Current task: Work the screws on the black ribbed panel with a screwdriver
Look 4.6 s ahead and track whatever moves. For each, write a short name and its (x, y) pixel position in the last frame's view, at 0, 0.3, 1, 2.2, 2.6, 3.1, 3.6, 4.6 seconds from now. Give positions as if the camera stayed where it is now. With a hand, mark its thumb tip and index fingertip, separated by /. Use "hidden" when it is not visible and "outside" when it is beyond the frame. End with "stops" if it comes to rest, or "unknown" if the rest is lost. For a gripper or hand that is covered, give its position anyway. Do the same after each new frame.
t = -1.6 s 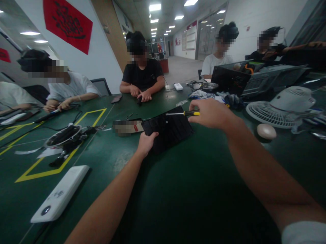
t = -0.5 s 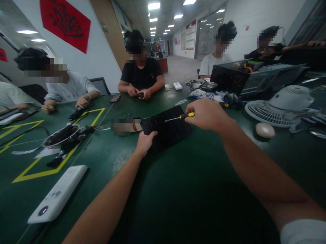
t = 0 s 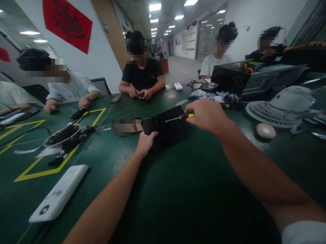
right hand: (189, 118)/(185, 115) (186, 117)/(187, 116) (185, 116)/(186, 117) (184, 118)/(188, 117) (185, 121)/(192, 120) (190, 114)/(190, 112) (188, 115)/(187, 112) (185, 116)/(187, 116)

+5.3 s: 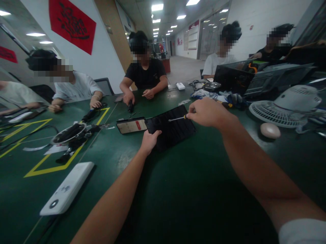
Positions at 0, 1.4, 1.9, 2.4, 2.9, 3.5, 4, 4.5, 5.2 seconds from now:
right hand: (188, 114)/(189, 115) (190, 117)/(188, 115) (190, 116)/(188, 114) (190, 116)/(189, 114) (190, 118)/(191, 118) (187, 114)/(193, 118) (189, 121)/(187, 116) (193, 114)/(191, 112) (193, 114)/(189, 112)

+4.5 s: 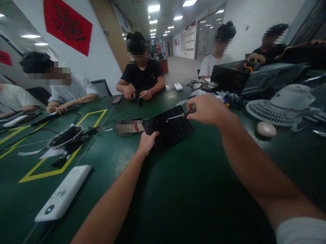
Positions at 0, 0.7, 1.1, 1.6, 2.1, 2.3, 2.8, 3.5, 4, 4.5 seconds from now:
right hand: (190, 115)/(189, 112) (190, 115)/(186, 112) (188, 116)/(187, 114) (187, 113)/(189, 113) (185, 114)/(184, 112) (186, 115)/(182, 112) (184, 115)/(186, 117) (192, 114)/(189, 111) (188, 116)/(186, 114) (187, 116)/(186, 114)

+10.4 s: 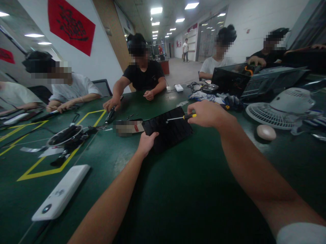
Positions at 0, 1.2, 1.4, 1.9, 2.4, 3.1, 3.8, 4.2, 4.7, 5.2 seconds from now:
right hand: (190, 120)/(189, 117) (187, 120)/(188, 119) (186, 119)/(190, 121) (188, 117)/(190, 116) (186, 118)/(188, 117) (185, 116)/(190, 118) (184, 118)/(187, 116) (184, 117)/(188, 117) (183, 117)/(187, 118) (187, 115)/(191, 117)

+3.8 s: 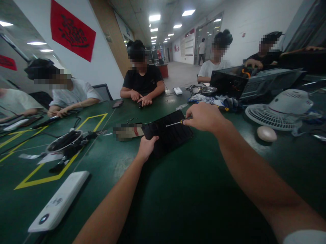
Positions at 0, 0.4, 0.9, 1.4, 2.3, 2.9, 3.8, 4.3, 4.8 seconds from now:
yellow and black screwdriver: (181, 122) (182, 122) (181, 122) (184, 120) (183, 120) (187, 127) (183, 123) (183, 123) (184, 121)
right hand: (183, 121)/(187, 120) (184, 121)/(188, 120) (183, 120)/(187, 121) (187, 118)/(191, 120) (185, 125)/(188, 121) (191, 130)/(191, 128) (188, 124)/(187, 121) (184, 122)/(189, 123) (191, 126)/(189, 117)

